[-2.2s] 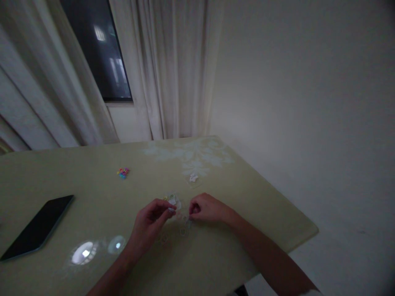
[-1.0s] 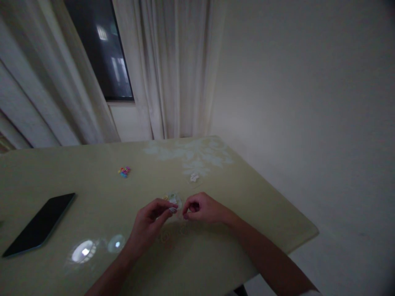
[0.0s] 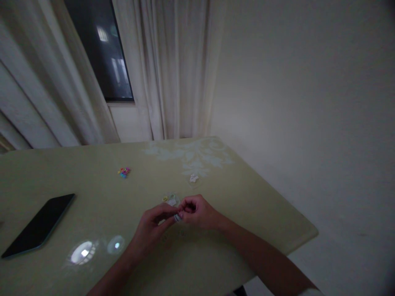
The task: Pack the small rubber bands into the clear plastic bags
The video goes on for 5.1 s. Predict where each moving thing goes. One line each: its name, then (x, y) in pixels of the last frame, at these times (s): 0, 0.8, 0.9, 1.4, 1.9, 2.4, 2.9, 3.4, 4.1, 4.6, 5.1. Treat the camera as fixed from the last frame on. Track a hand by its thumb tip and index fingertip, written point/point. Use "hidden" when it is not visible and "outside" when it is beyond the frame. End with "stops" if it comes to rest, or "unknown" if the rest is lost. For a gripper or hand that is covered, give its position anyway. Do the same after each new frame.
bunch of light blue rubber bands: (177, 217) (169, 208) (168, 207) (171, 210) (171, 212) (178, 221) (172, 212) (172, 213) (178, 219) (173, 209) (175, 209)
left hand: (178, 216)/(180, 211) (171, 209)/(171, 207) (170, 208)/(170, 207) (172, 209)/(172, 209) (170, 211)/(171, 210) (178, 220)/(177, 220) (172, 211)/(174, 210) (172, 213)/(173, 212) (178, 218)/(179, 215) (173, 210)/(175, 206) (174, 209)/(179, 201)
right hand: (178, 218)/(179, 216) (186, 233)/(183, 231) (187, 226)/(184, 224) (185, 225)/(183, 222) (185, 237)/(185, 232) (180, 222)/(181, 219) (184, 224)/(183, 220) (191, 238)/(190, 234) (179, 220)/(180, 216) (175, 216)/(175, 210) (175, 212)/(174, 210)

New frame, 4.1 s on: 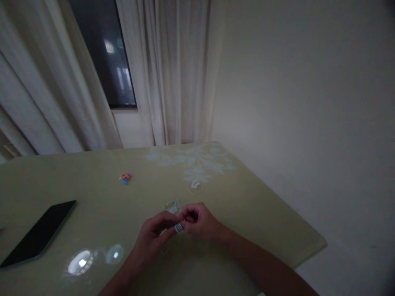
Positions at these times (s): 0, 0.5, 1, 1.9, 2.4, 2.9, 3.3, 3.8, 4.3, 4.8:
bunch of light blue rubber bands: (179, 228) (174, 217) (176, 217) (179, 214) (181, 213) (180, 212) (177, 216) (177, 216) (177, 217) (179, 208)
left hand: (179, 227)/(180, 223) (174, 218)/(176, 214) (175, 218)/(180, 208) (178, 216)/(181, 210) (180, 218)/(180, 218) (180, 217)/(181, 208) (181, 220)/(181, 211) (180, 219)/(180, 212) (180, 220)/(180, 211) (170, 207)/(169, 200)
right hand: (180, 229)/(181, 224) (176, 224)/(176, 218) (176, 221)/(175, 218) (179, 219)/(179, 217) (178, 219)/(183, 218) (179, 218)/(178, 217) (179, 223)/(177, 226) (180, 221)/(176, 223) (178, 223)/(176, 222) (179, 213)/(179, 210)

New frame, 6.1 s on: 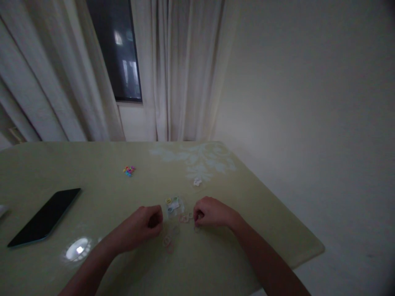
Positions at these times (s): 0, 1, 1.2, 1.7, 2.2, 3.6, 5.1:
left hand: (159, 227)/(157, 229) (171, 231)/(172, 236) (170, 228)/(171, 234) (169, 236)/(171, 241) (173, 236)/(176, 242) (173, 237)/(177, 242) (177, 220)/(178, 221)
right hand: (198, 226)/(195, 223) (191, 227)/(190, 223) (191, 224)/(190, 220) (190, 225)/(189, 220) (189, 226)/(188, 221) (188, 226)/(188, 221) (179, 223)/(180, 219)

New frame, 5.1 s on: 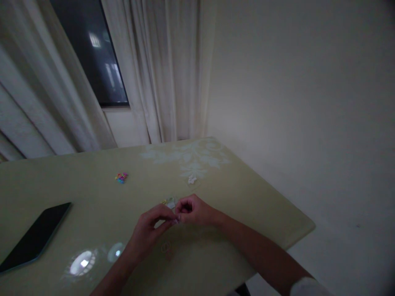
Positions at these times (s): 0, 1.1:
bunch of pink rubber bands: (176, 220) (172, 210)
left hand: (174, 219)/(175, 220) (170, 213)/(172, 210)
right hand: (176, 222)/(178, 218) (171, 215)/(172, 210)

